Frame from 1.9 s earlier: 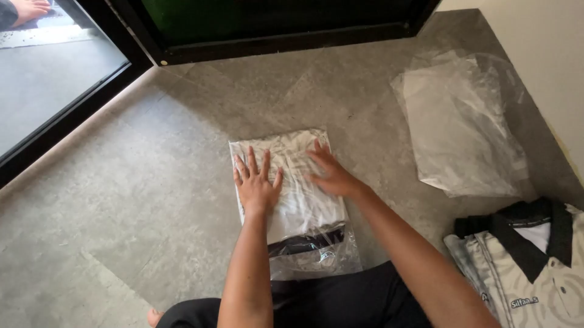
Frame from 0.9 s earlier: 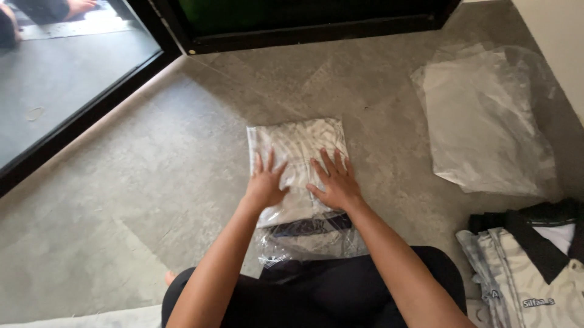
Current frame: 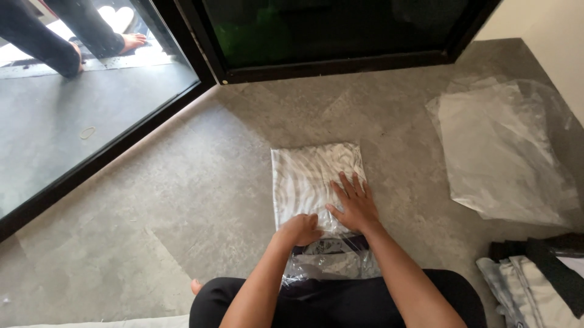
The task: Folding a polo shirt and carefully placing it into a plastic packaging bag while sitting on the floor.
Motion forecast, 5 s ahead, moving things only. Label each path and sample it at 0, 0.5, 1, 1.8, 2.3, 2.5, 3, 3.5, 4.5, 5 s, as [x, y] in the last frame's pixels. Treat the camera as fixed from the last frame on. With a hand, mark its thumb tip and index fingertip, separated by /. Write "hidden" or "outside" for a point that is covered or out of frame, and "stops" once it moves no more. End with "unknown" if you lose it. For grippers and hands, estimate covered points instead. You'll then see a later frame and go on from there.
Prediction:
folded white polo shirt in clear plastic bag: [321, 198] [318, 199] [311, 190] [318, 185] [308, 164] [308, 162] [304, 162] stops
left hand: [320, 233]/[310, 228] [315, 238]/[307, 230] [295, 234]/[290, 229] [301, 231]/[299, 220] [294, 216]/[289, 205] [296, 218]/[289, 206] [305, 239]/[302, 220] [298, 226]/[300, 222] [299, 222]/[302, 219] [297, 218]/[297, 211]
right hand: [328, 206]/[333, 183] [336, 194]/[341, 184] [354, 220]/[357, 218] [355, 225]/[364, 221] [357, 214]/[367, 218] [358, 213]/[363, 218] [359, 208]/[359, 215] [356, 206]/[358, 213] [356, 206]/[358, 213] [339, 210]/[349, 199]

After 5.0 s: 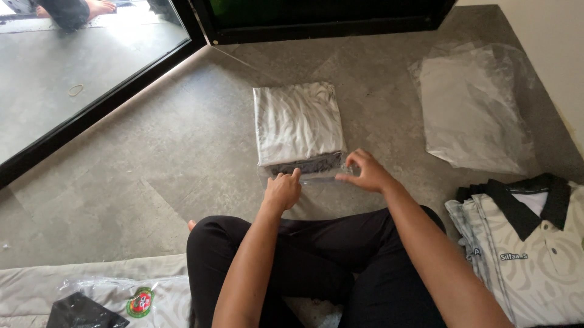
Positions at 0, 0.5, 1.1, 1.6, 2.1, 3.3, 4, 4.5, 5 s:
folded white polo shirt in clear plastic bag: [299, 130] [300, 130] [301, 132] [303, 134] [310, 143] [311, 141] stops
left hand: [296, 187]/[295, 179] [291, 183]/[294, 174] [297, 188]/[295, 180] [283, 194]/[285, 182] [271, 188]/[270, 184] [266, 169]/[268, 172] [264, 168]/[263, 168] stops
right hand: [339, 177]/[348, 166] [344, 180]/[343, 175] [345, 182]/[348, 183] [348, 179]/[350, 181] [351, 182]/[353, 184] [360, 173]/[358, 175] [364, 165]/[363, 169] [361, 164]/[362, 168] [370, 150]/[373, 148]

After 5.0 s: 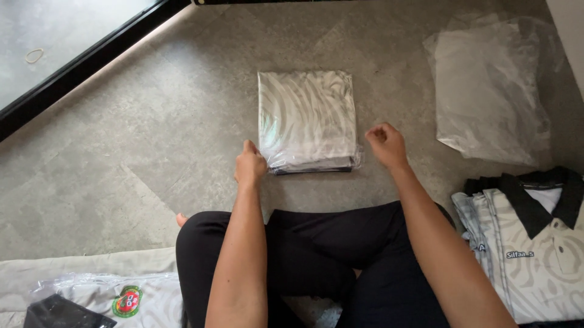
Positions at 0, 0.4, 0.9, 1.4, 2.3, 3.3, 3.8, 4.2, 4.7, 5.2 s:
folded white polo shirt in clear plastic bag: [308, 122] [310, 123] [310, 123] [311, 123] [308, 120] [312, 122] [308, 122] [311, 135] [314, 146] [311, 147]
left hand: [255, 153]/[256, 152] [257, 153]/[256, 151] [253, 149]/[252, 149] [300, 178]/[298, 157] [287, 176]/[274, 158] [281, 145]/[271, 149] [275, 139]/[265, 147] [273, 138]/[262, 149] [278, 159]/[267, 161] [273, 150]/[260, 163]
right hand: [368, 135]/[371, 133] [336, 177]/[337, 163] [345, 178]/[341, 157] [345, 177]/[340, 157] [345, 156]/[343, 142] [350, 152]/[357, 143] [353, 149]/[359, 140] [354, 138]/[357, 143] [355, 134]/[358, 141] [347, 152]/[352, 145]

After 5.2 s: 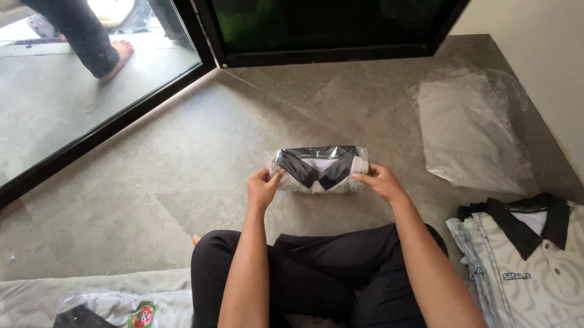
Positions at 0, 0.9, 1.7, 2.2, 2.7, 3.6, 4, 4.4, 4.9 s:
folded white polo shirt in clear plastic bag: [318, 171] [322, 202] [325, 187] [324, 182] [329, 192] [325, 196] stops
left hand: [284, 173]/[272, 184] [278, 169]/[277, 179] [292, 171]/[274, 160] [313, 174]/[294, 155] [321, 166]/[298, 146] [319, 173]/[299, 154] stops
right hand: [350, 176]/[356, 170] [353, 175]/[351, 179] [353, 171]/[369, 153] [332, 176]/[341, 153] [330, 171]/[343, 148] [328, 178]/[342, 157] stops

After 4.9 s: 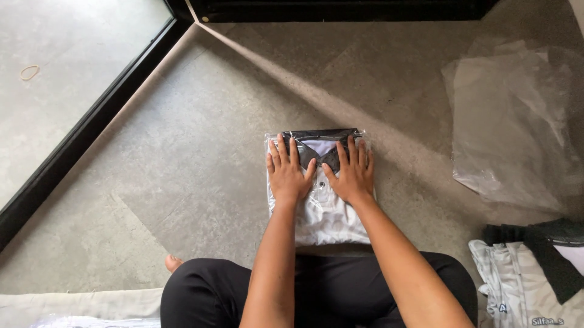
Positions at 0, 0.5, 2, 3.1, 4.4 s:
left hand: [316, 161]/[291, 140] [313, 163]/[290, 142] [284, 205]/[266, 206] [294, 207]/[287, 206] [278, 173]/[258, 172]
right hand: [324, 166]/[339, 143] [323, 167]/[337, 144] [348, 179]/[350, 188] [344, 182]/[345, 182] [355, 164]/[369, 161]

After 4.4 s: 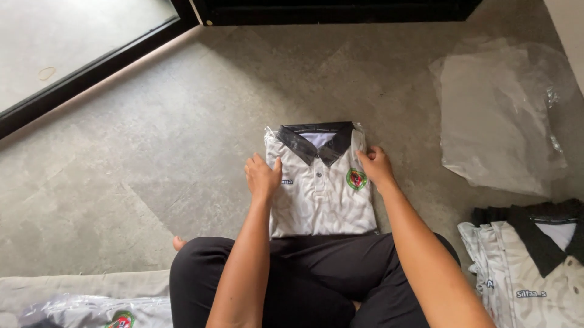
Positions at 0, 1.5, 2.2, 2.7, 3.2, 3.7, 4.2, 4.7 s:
left hand: [278, 159]/[259, 158] [279, 148]/[272, 150] [284, 157]/[276, 156] [291, 151]/[280, 155] [289, 150]/[282, 164] [290, 148]/[283, 159] [294, 150]/[284, 161] [299, 157]/[288, 157]
right hand: [356, 153]/[370, 151] [354, 148]/[362, 144] [351, 150]/[355, 148] [351, 146]/[358, 150] [350, 150]/[362, 158] [347, 150]/[363, 150] stops

